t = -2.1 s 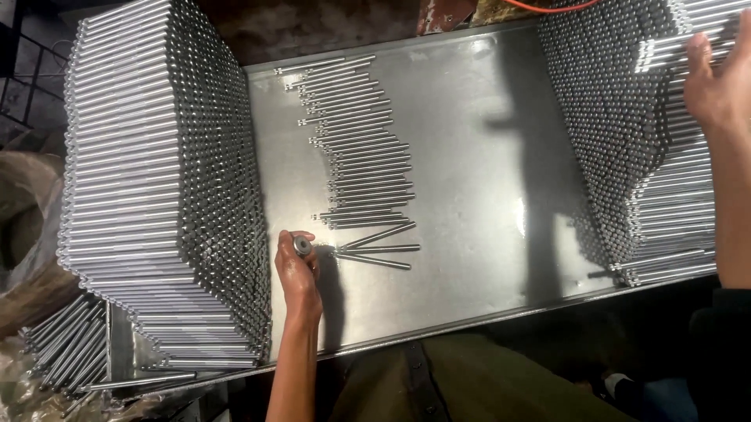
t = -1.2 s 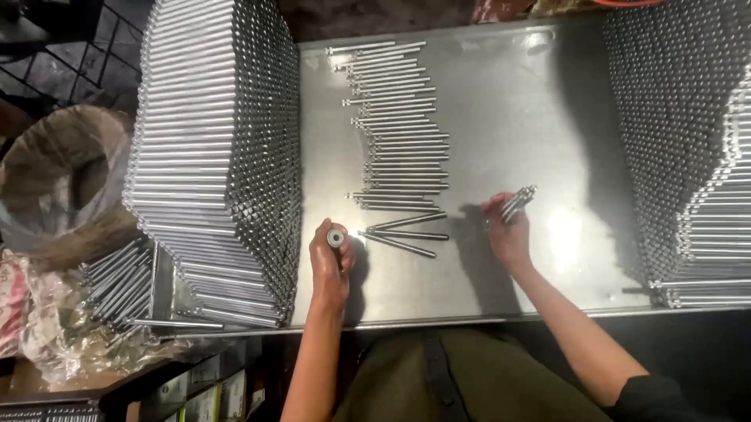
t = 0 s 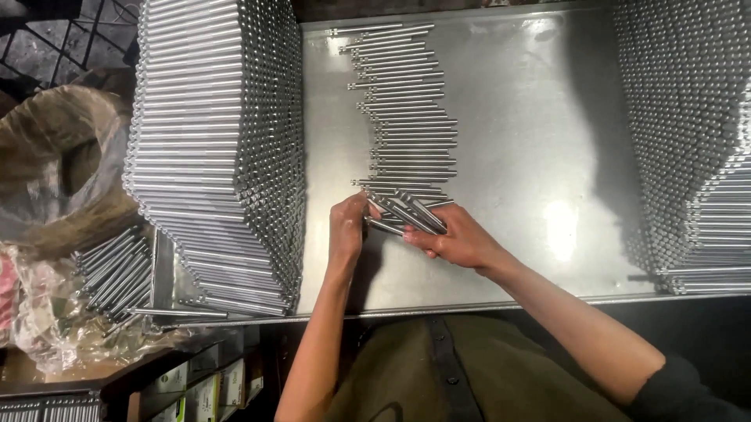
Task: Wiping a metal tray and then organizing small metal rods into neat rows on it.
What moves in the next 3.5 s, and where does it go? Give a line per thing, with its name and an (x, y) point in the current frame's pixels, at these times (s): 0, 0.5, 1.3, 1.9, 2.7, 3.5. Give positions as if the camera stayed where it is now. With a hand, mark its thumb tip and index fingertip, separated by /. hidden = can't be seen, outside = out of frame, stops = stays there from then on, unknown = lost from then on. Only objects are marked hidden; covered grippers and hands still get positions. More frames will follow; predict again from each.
bunch of metal rods: (413, 213) (397, 216) (399, 228) (394, 237) (394, 225) hidden
left hand: (361, 196)/(378, 216) (350, 188)/(370, 209) (363, 191)/(379, 213) (360, 195)/(380, 217) (362, 202)/(384, 219) (339, 196)/(360, 204)
right hand: (403, 237)/(416, 245) (429, 235)/(407, 221) (412, 236)/(399, 231) (411, 243)/(392, 231) (399, 230)/(391, 223) (402, 192)/(392, 181)

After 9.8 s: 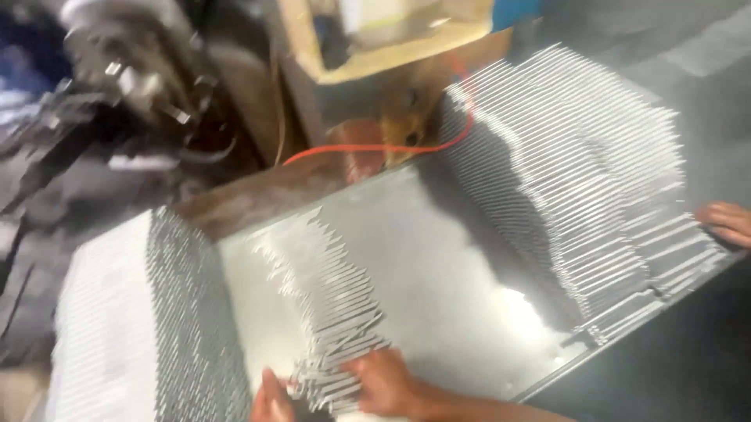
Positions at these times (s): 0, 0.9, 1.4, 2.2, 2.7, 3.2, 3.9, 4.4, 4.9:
small cylindrical metal gauge: hidden hidden hidden hidden hidden (298, 378) hidden hidden (292, 358)
bunch of metal rods: (332, 381) (331, 390) (335, 391) (329, 382) (330, 376) (330, 370) (331, 353) (326, 349) (317, 345)
left hand: (253, 381)/(281, 390) (282, 374)/(309, 382) (287, 365)/(309, 384) (291, 353)/(311, 372) (260, 365)/(292, 369) (282, 360)/(304, 355) (287, 349)/(316, 356) (279, 361)/(307, 361) (270, 352)/(291, 360)
right hand: (364, 401)/(345, 379) (352, 405)/(345, 391) (366, 405)/(342, 386) (337, 405)/(347, 407) (358, 375)/(335, 364) (336, 387)/(351, 388) (340, 365)/(355, 365) (347, 363)/(350, 366) (345, 343)/(329, 344)

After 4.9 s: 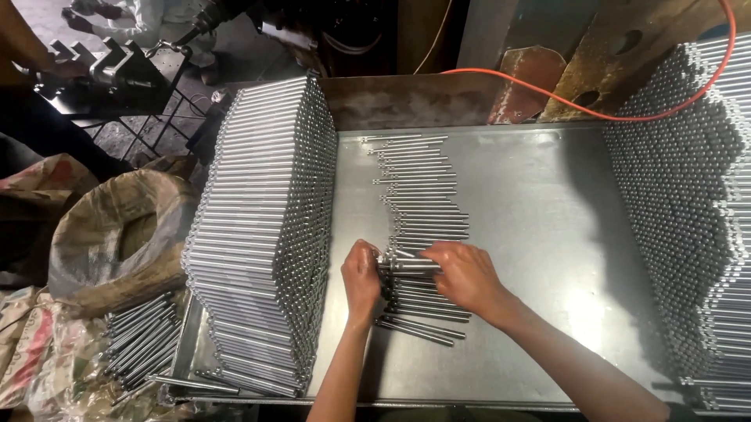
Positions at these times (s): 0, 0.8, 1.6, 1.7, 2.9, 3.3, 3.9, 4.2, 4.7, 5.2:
bunch of metal rods: (414, 263) (411, 266) (410, 264) (411, 264) (412, 275) (405, 275) (399, 262) (409, 268) (404, 269) (408, 262)
single metal rod: hidden hidden (412, 233) (369, 201) stops
single metal rod: hidden hidden hidden hidden hidden hidden (428, 232) (388, 185) stops
left hand: (366, 248)/(379, 264) (358, 234)/(381, 253) (368, 237)/(386, 257) (368, 241)/(384, 261) (374, 242)/(390, 266) (370, 248)/(385, 268) (365, 246)/(384, 264) (371, 250)/(386, 270) stops
right hand: (441, 273)/(425, 267) (433, 274)/(417, 274) (422, 276)/(422, 275) (418, 279)/(423, 280) (412, 285)/(421, 291) (418, 281)/(416, 283) (418, 269)/(408, 263) (415, 277)/(411, 278) (413, 279)/(412, 282) (413, 265)/(406, 257)

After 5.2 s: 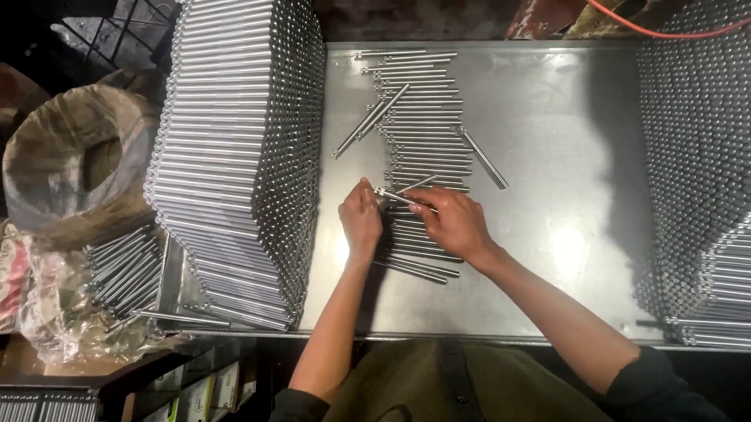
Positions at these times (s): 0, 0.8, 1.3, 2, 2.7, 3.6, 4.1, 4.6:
small cylindrical metal gauge: hidden hidden (440, 81) (441, 77) (443, 74) (424, 208) (439, 177) hidden
single metal rod: hidden hidden (437, 107) hidden hidden (472, 191) (498, 189) hidden
single metal rod: hidden (460, 179) (522, 201) (513, 205) (507, 201) (514, 195) (551, 187) (491, 242)
left hand: (366, 185)/(380, 201) (398, 142)/(386, 169) (483, 5)/(423, 63) outside/(461, 12) (485, 7)/(420, 58) (431, 183)/(432, 209) (430, 129)/(459, 179) (440, 93)/(410, 119)
right hand: (414, 205)/(406, 195) (439, 190)/(440, 183) (502, 202)/(502, 201) (489, 216)/(488, 213) (476, 218)/(482, 208) (501, 183)/(493, 177) (519, 191)/(514, 191) (470, 236)/(472, 232)

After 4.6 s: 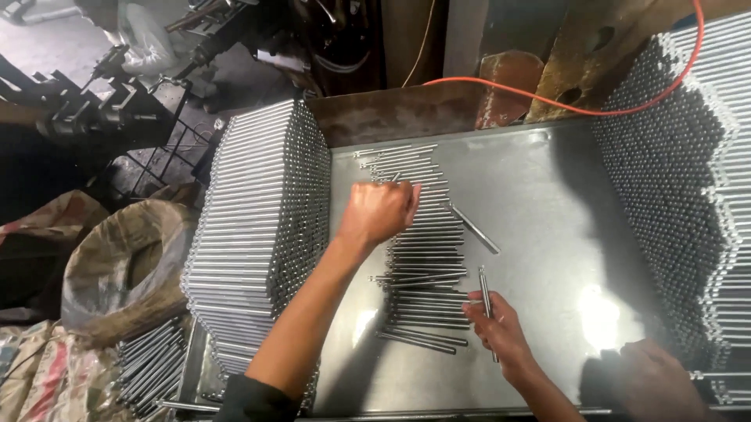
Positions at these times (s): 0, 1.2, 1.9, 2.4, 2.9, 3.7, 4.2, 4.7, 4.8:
small cylindrical metal gauge: hidden (373, 268) hidden hidden hidden hidden (369, 236) (356, 191) (349, 185)
row of metal rods: (426, 240) (426, 240) (426, 240) (426, 240) (426, 240) (416, 229) stops
single metal rod: (360, 214) (360, 214) (360, 214) (367, 202) (391, 229) hidden hidden hidden hidden
single metal rod: (474, 229) (474, 229) (474, 229) (467, 221) (492, 207) hidden hidden hidden hidden
single metal rod: (380, 198) (380, 198) (380, 198) (382, 192) (426, 220) hidden hidden hidden hidden
single metal rod: (487, 307) (421, 259) hidden hidden hidden hidden hidden hidden hidden
left hand: (415, 185)/(395, 206) (354, 231)/(370, 255) (386, 252)/(401, 268) (365, 222)/(359, 208) (393, 243)/(397, 234) (393, 227)/(394, 222) (381, 228)/(367, 205) (370, 183)/(353, 164) (361, 182)/(349, 161)
right hand: (466, 303)/(468, 300) (435, 265)/(435, 261) (406, 281)/(401, 287) (470, 237)/(474, 221) (507, 228)/(500, 215) (424, 279)/(423, 246) (411, 277)/(407, 238) (405, 224)/(402, 192) (405, 211)/(403, 180)

